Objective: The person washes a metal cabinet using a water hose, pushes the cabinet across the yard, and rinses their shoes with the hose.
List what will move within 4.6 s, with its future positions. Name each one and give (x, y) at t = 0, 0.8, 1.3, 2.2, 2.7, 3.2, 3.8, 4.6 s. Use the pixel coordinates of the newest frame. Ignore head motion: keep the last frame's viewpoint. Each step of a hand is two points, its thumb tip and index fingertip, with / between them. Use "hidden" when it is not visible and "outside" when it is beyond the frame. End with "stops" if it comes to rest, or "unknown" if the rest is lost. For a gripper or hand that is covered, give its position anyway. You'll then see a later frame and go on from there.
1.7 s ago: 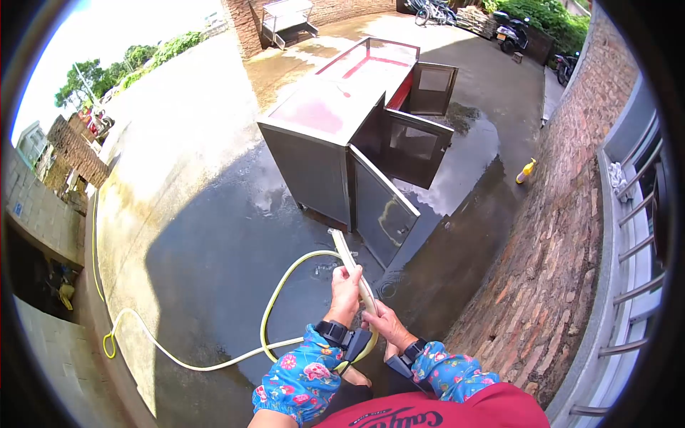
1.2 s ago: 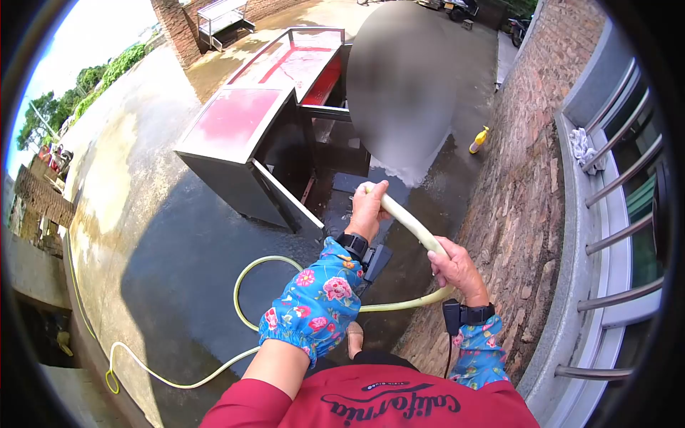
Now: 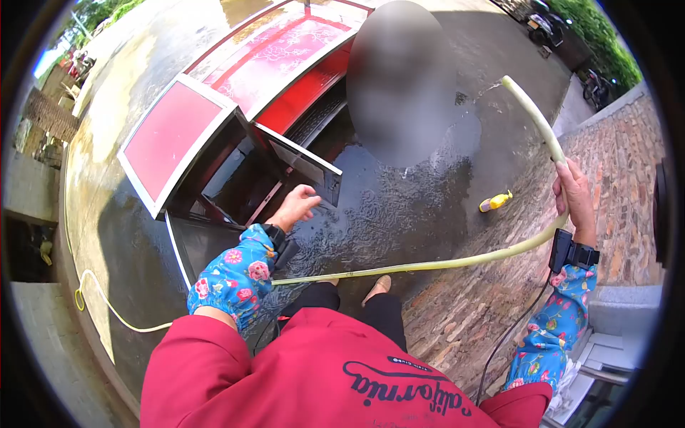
yellow water hose: (482, 259) (517, 110) (437, 104) (413, 53) (415, 33) (434, 43) (428, 78) (437, 48)
left hand: (320, 199)/(315, 194) (427, 233)/(424, 231) (441, 257)/(435, 262) (474, 163)/(472, 172) (457, 118)/(453, 127) (459, 119)/(452, 126) (443, 157)/(436, 165) (415, 60)/(414, 63)
right hand: (561, 162)/(554, 159) outside outside outside outside outside (380, 7)/(378, 14) (425, 25)/(423, 28)

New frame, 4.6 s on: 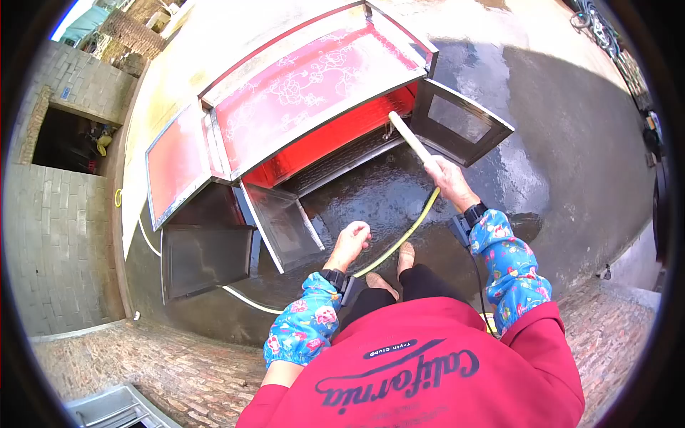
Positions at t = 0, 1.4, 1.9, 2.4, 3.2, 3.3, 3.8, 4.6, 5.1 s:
yellow water hose: (417, 223) (421, 147) (420, 140) (393, 140) (433, 150) (434, 149) (429, 144) (433, 173) (419, 180)
left hand: (368, 229)/(370, 228) (376, 109)/(370, 99) (363, 107)/(356, 103) (387, 82)/(379, 77) (382, 101)/(376, 94) (382, 100)/(375, 95) (376, 98)/(368, 90) (373, 116)/(363, 109) (424, 82)/(414, 70)
right hand: (429, 168)/(429, 165) (396, 118)/(394, 119) (401, 96)/(398, 94) (363, 113)/(359, 114) (409, 124)/(406, 123) (411, 125)/(406, 125) (404, 108)/(401, 108) (418, 146)/(412, 146) (402, 154)/(397, 154)

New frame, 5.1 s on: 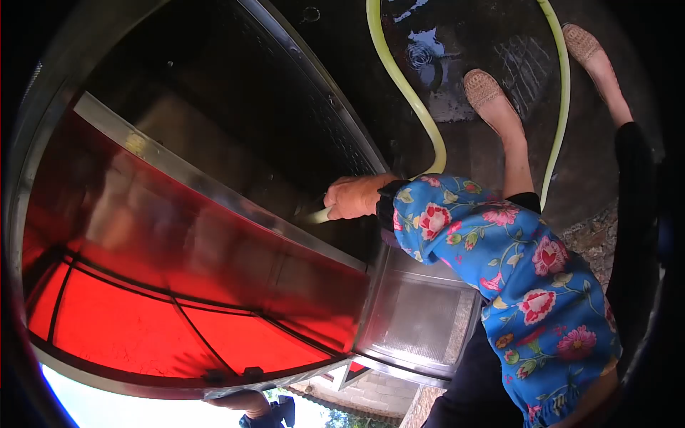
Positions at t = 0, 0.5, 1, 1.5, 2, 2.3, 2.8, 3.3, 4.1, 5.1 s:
yellow water hose: (405, 88) (403, 95) (397, 68) (396, 70) (379, 77) (365, 91) (376, 98) (366, 105) (395, 98) (353, 110)
left hand: (204, 395)/(194, 378) (256, 386)/(239, 377) (268, 372)/(224, 384) (234, 389)/(225, 375) (235, 383)/(225, 367) (242, 397)/(234, 375) (337, 416)/(326, 402) (275, 408)/(265, 388) (348, 384)/(306, 402) (67, 336)/(64, 300)
right hand: (331, 218)/(333, 213) (303, 204)/(311, 206) (317, 178)/(324, 182) (294, 210)/(299, 208) (311, 204)/(314, 199) (316, 205)/(319, 202) (305, 204)/(311, 200) (309, 210)/(314, 208) (300, 208)/(298, 204) (322, 172)/(323, 165)

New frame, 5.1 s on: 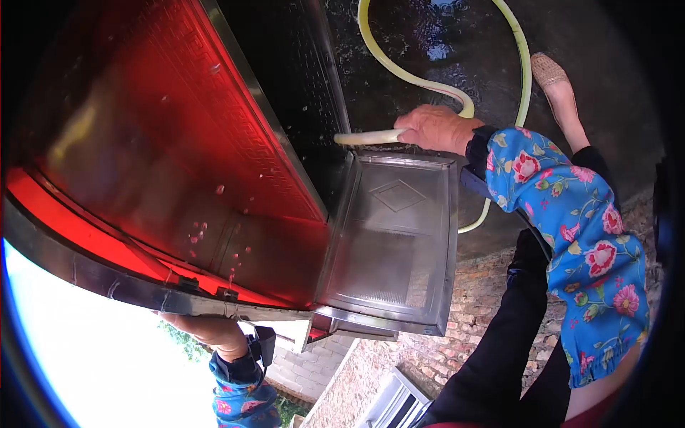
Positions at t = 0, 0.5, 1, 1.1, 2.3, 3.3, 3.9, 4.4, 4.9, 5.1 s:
yellow water hose: (412, 79) (426, 115) (394, 1) outside (469, 130) (475, 196) stops
metal cabinet with red top: (193, 182) (193, 182) (193, 182) (193, 182) (193, 182) (193, 182) (219, 229) (202, 229) (205, 256) (213, 270)
left hand: (164, 315)/(156, 282) (171, 321)/(141, 290) (180, 315)/(143, 297) (179, 314)/(140, 297) (179, 326)/(140, 310) (199, 358)/(154, 339) (192, 385)/(160, 357) (187, 319)/(184, 297) (182, 305)/(183, 301) (184, 307)/(185, 305)
right hand: (404, 137)/(403, 131) (376, 241)/(373, 228) (228, 176)/(233, 153) (240, 205)/(247, 183) unknown

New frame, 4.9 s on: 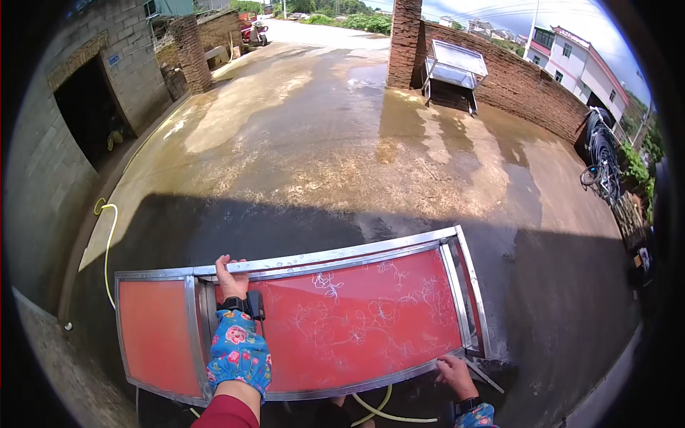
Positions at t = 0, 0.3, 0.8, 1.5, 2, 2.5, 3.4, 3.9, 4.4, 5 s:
metal cabinet with red top: (305, 323) (299, 330) (297, 333) (301, 331) (306, 328) (301, 331) (302, 346) (283, 348) (278, 317) (280, 223)
left hand: (223, 255)/(227, 259) (220, 257)/(224, 263) (223, 260)/(227, 265) (221, 258)/(225, 264) (221, 259)/(226, 263) (209, 259)/(223, 257) (187, 285)/(189, 295) (131, 330)/(137, 343) (131, 347)/(141, 360) (180, 180)/(188, 189)
right hand: (441, 363)/(439, 362) (485, 302)/(491, 294) (468, 303)/(471, 303) (468, 302)/(470, 304) (472, 304)/(474, 304) (467, 287)/(470, 287) (483, 299)/(487, 301) (469, 274)/(474, 277) (432, 206)/(438, 209) (400, 117)/(405, 120)

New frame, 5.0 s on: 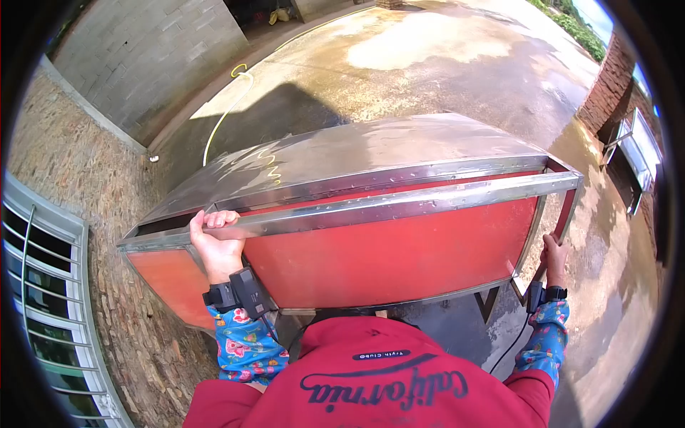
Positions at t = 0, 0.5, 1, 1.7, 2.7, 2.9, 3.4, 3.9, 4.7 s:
metal cabinet with red top: (348, 235) (429, 97) (469, 42) (472, 8) outside (449, 0) outside outside outside
left hand: (202, 210)/(207, 226) (337, 62)/(340, 70) (422, 9)/(426, 13) outside outside unknown
right hand: (547, 235)/(549, 243) (549, 136)/(552, 140) (554, 81)/(556, 84) (532, 38)/(534, 40) (505, 4)/(506, 6) outside outside outside outside

